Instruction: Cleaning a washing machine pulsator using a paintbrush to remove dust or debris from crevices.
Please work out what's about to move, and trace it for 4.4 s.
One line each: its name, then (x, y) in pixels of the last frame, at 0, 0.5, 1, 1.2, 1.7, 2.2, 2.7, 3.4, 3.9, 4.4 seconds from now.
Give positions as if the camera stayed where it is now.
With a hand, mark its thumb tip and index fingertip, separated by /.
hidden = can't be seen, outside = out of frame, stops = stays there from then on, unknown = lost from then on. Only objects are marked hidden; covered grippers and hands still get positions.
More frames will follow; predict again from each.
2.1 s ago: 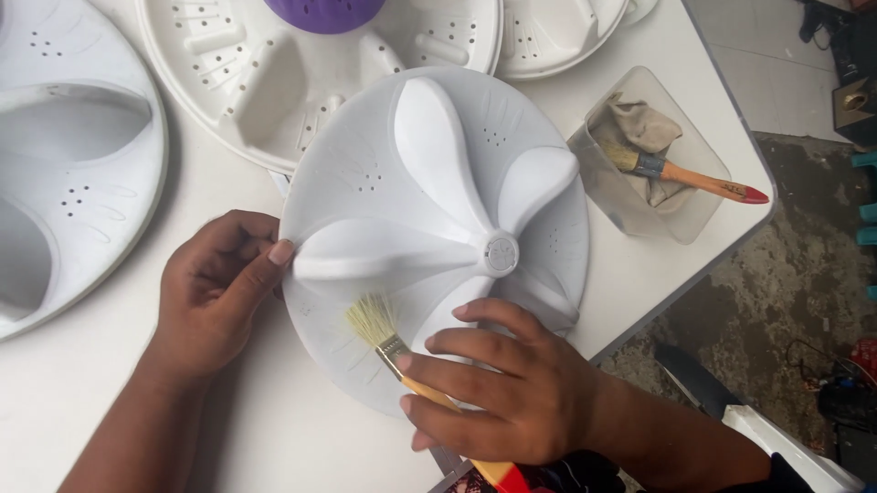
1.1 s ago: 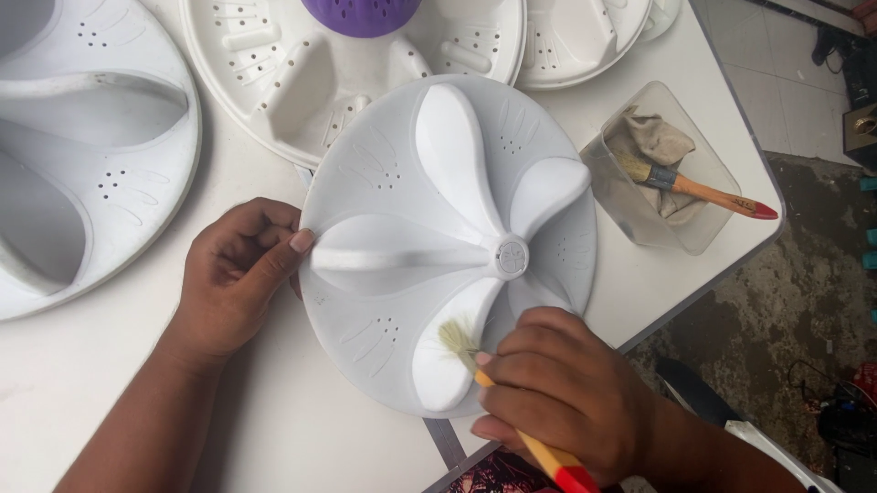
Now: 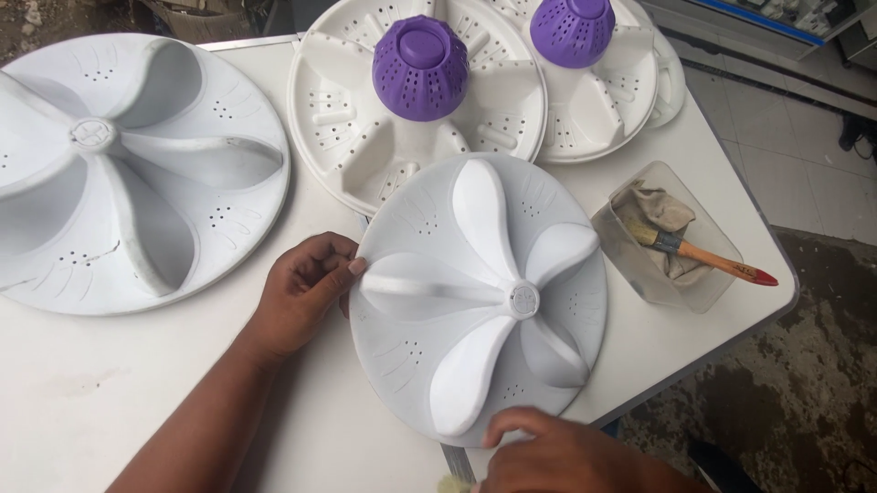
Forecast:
paintbrush with pale bristles and red-tipped light wooden handle: (459, 486) (509, 446) (576, 414) (537, 457) (485, 464) outside (497, 423) (398, 357) (448, 469) (514, 397)
right hand: outside (518, 479)/(519, 466) (550, 461)/(542, 449) (567, 479)/(552, 455) (529, 480)/(514, 463) outside/(506, 482) (481, 433)/(474, 410) (388, 399)/(383, 382) (421, 463)/(437, 456) (462, 408)/(475, 409)

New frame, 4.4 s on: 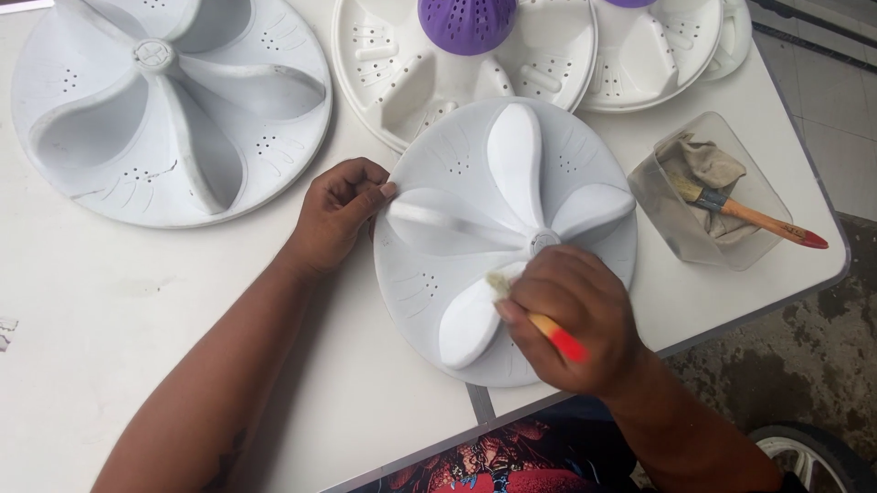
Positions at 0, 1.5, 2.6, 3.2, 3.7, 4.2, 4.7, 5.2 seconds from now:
paintbrush with pale bristles and red-tipped light wooden handle: (537, 319) (586, 350) (440, 246) (431, 217) (422, 219) (416, 239) (412, 229) (439, 212)
light grey five-finned pulsator: (510, 242) (503, 244) (502, 247) (501, 246) (501, 250) (501, 250) (497, 248) (493, 251)
left hand: (392, 187)/(383, 200) (390, 189)/(384, 199) (390, 189)/(393, 186) (388, 188)/(394, 184) (388, 190)/(393, 185) (386, 188)/(391, 186) (387, 187)/(394, 185) (385, 188)/(385, 198)
right hand: (486, 325)/(499, 328) (537, 360)/(529, 366) (414, 265)/(410, 256) (397, 234)/(395, 229) (394, 230)/(395, 229) (393, 235)/(389, 236) (392, 237)/(392, 233) (399, 216)/(416, 227)

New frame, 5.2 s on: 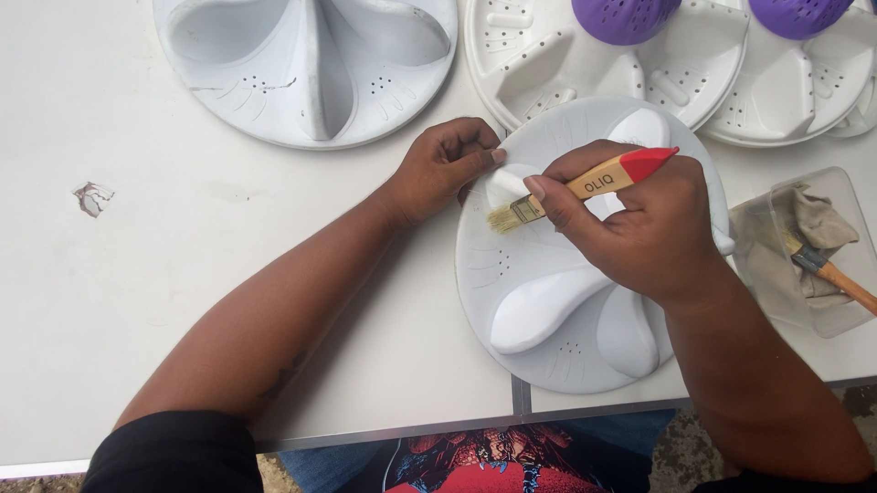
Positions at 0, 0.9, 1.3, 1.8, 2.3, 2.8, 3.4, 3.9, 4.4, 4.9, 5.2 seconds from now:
paintbrush with pale bristles and red-tipped light wooden handle: (578, 189) (542, 205) (538, 204) (535, 232) (547, 225) (535, 230) (541, 242) (521, 260) (537, 245) (538, 238) (551, 244)
right hand: (536, 183)/(547, 198) (502, 203)/(521, 203) (500, 210)/(513, 203) (498, 223)/(514, 228) (511, 218)/(528, 228) (509, 213)/(524, 219) (495, 230)/(513, 234) (491, 255)/(508, 251) (496, 241)/(521, 244) (507, 222)/(527, 226) (509, 240)/(530, 240)

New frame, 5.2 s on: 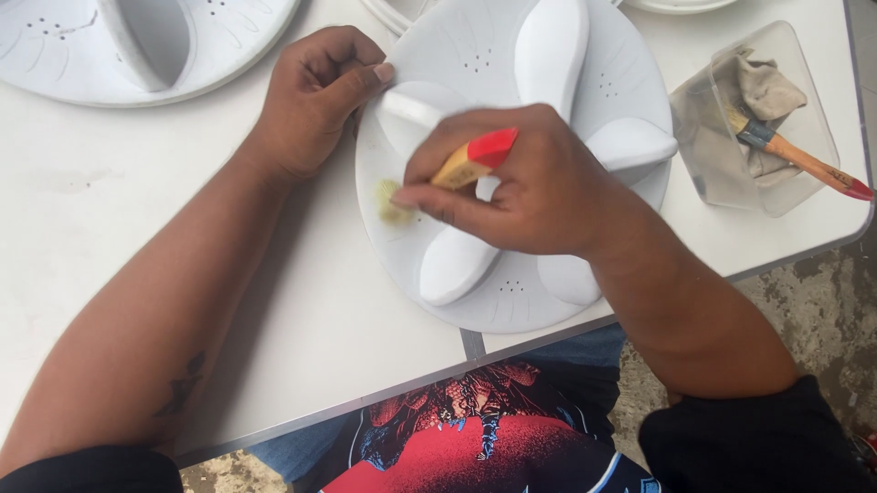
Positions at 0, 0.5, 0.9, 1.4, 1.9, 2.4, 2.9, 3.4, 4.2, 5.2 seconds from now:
paintbrush with pale bristles and red-tipped light wooden handle: (449, 173) (650, 42) (634, 66) (620, 55) (672, 67) (648, 3) (545, 11) outside (568, 43) (581, 7)
light grey five-finned pulsator: (515, 163) (516, 163) (516, 164) (518, 167) (519, 175) (520, 176) (513, 189) stops
left hand: (391, 70)/(380, 85) (390, 68)/(381, 85) (388, 70)/(380, 85) (393, 75)/(382, 89) (394, 74)/(385, 90) (394, 75)/(386, 90) (394, 77)/(386, 96) (389, 76)/(396, 82) (391, 73)/(400, 79) (389, 69)/(388, 81)
right hand: (397, 178)/(422, 173) (578, 19)/(589, 36) (568, 64)/(594, 71) (557, 87)/(573, 87) (635, 32)/(632, 59) (584, 7)/(596, 22) (497, 28)/(503, 27) (528, 13)/(528, 12) (527, 26)/(528, 13) outside

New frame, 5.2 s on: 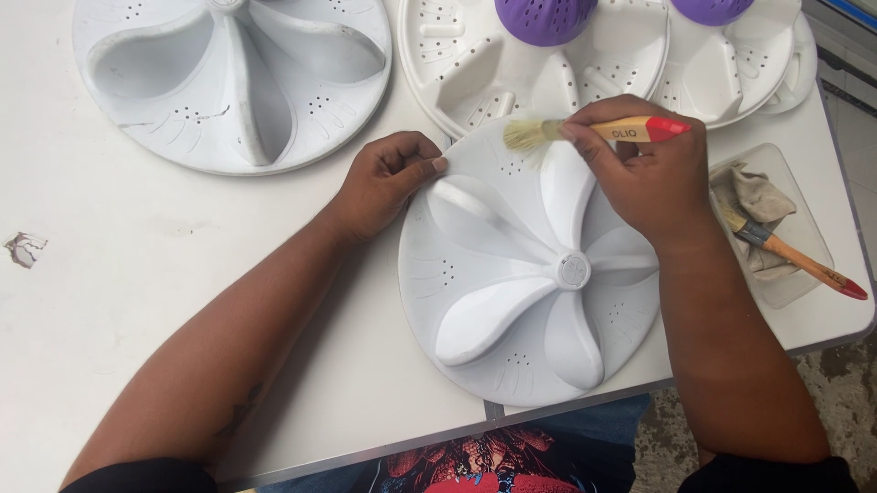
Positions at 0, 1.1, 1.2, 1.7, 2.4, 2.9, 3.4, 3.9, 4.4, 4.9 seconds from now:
paintbrush with pale bristles and red-tipped light wooden handle: (598, 131) (548, 167) (554, 153) (851, 180) (708, 270) (720, 218) (672, 216) (599, 178) (601, 153) (580, 194)
light grey five-finned pulsator: (536, 263) (532, 258) (534, 262) (540, 251) (542, 255) (529, 258) (489, 272) (450, 278) stops
left hand: (444, 161)/(442, 169) (444, 159)/(438, 172) (445, 159)/(437, 174) (439, 154)/(438, 167) (449, 148)/(451, 151) (424, 152)/(428, 155) (378, 168)/(380, 172) (324, 175)/(332, 177) stops
right hand: (569, 123)/(573, 121) (519, 168)/(520, 166) (524, 150)/(530, 150) (821, 160)/(829, 155) (696, 258)/(696, 251) (698, 207)/(693, 205) (642, 203)/(642, 212) (572, 161)/(575, 184) (588, 137)/(571, 151) (555, 181)/(561, 201)

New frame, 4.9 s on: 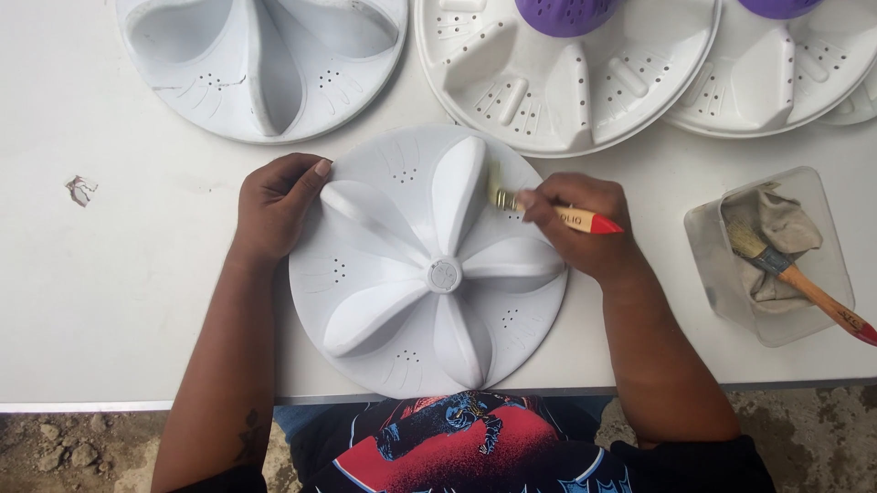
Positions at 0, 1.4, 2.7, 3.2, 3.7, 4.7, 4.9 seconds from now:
paintbrush with pale bristles and red-tipped light wooden handle: (552, 211) (468, 174) (468, 247) (476, 181) (476, 154) (471, 171) (465, 220)
left hand: (319, 160)/(333, 165) (324, 164)/(337, 169) (322, 164)/(335, 169) (323, 165)/(335, 170) (324, 167)/(335, 175) (326, 170)/(336, 183) (326, 173)/(334, 188)
right hand: (528, 196)/(535, 213) (448, 170)/(472, 183) (437, 254)/(459, 258) (448, 179)/(473, 193) (446, 161)/(478, 177) (443, 168)/(476, 187) (435, 221)/(468, 233)

